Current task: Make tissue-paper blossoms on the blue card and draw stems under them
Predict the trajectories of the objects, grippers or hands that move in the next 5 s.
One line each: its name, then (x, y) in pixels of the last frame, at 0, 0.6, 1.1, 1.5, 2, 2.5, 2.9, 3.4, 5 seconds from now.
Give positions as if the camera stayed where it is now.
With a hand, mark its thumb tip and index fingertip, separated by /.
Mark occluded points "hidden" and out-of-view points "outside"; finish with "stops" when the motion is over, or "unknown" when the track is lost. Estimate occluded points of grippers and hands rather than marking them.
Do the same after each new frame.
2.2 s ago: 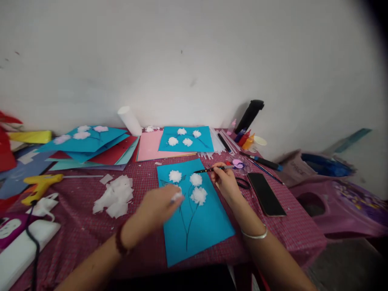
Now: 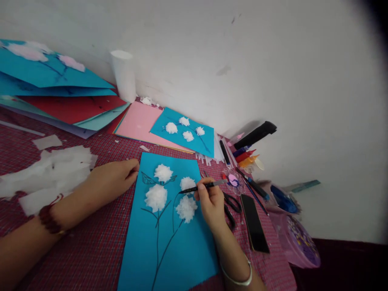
black pen: (203, 187) (202, 188) (202, 189) (201, 188) (199, 192) (196, 192) (195, 192) (194, 193) (238, 259)
left hand: (137, 173)/(133, 177) (137, 175)/(125, 179) (137, 175)/(125, 179) (138, 175)/(126, 179) (138, 175)/(126, 179) (129, 179)/(125, 180) (138, 181)/(125, 182) (137, 180)/(124, 182) (127, 244)/(120, 236)
right hand: (201, 184)/(199, 187) (197, 188)/(194, 188) (198, 186)/(196, 190) (198, 185)/(196, 189) (195, 189)/(195, 193) (193, 190)/(192, 193) (192, 190)/(191, 193) (190, 191)/(190, 193) (246, 263)/(229, 249)

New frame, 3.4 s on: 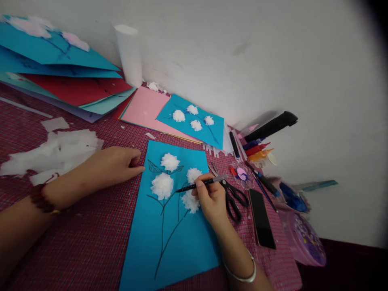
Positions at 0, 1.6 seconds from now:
black pen: (201, 184) (245, 253)
left hand: (142, 167)/(129, 168) (130, 229)/(125, 220)
right hand: (197, 182)/(196, 184) (255, 259)/(236, 243)

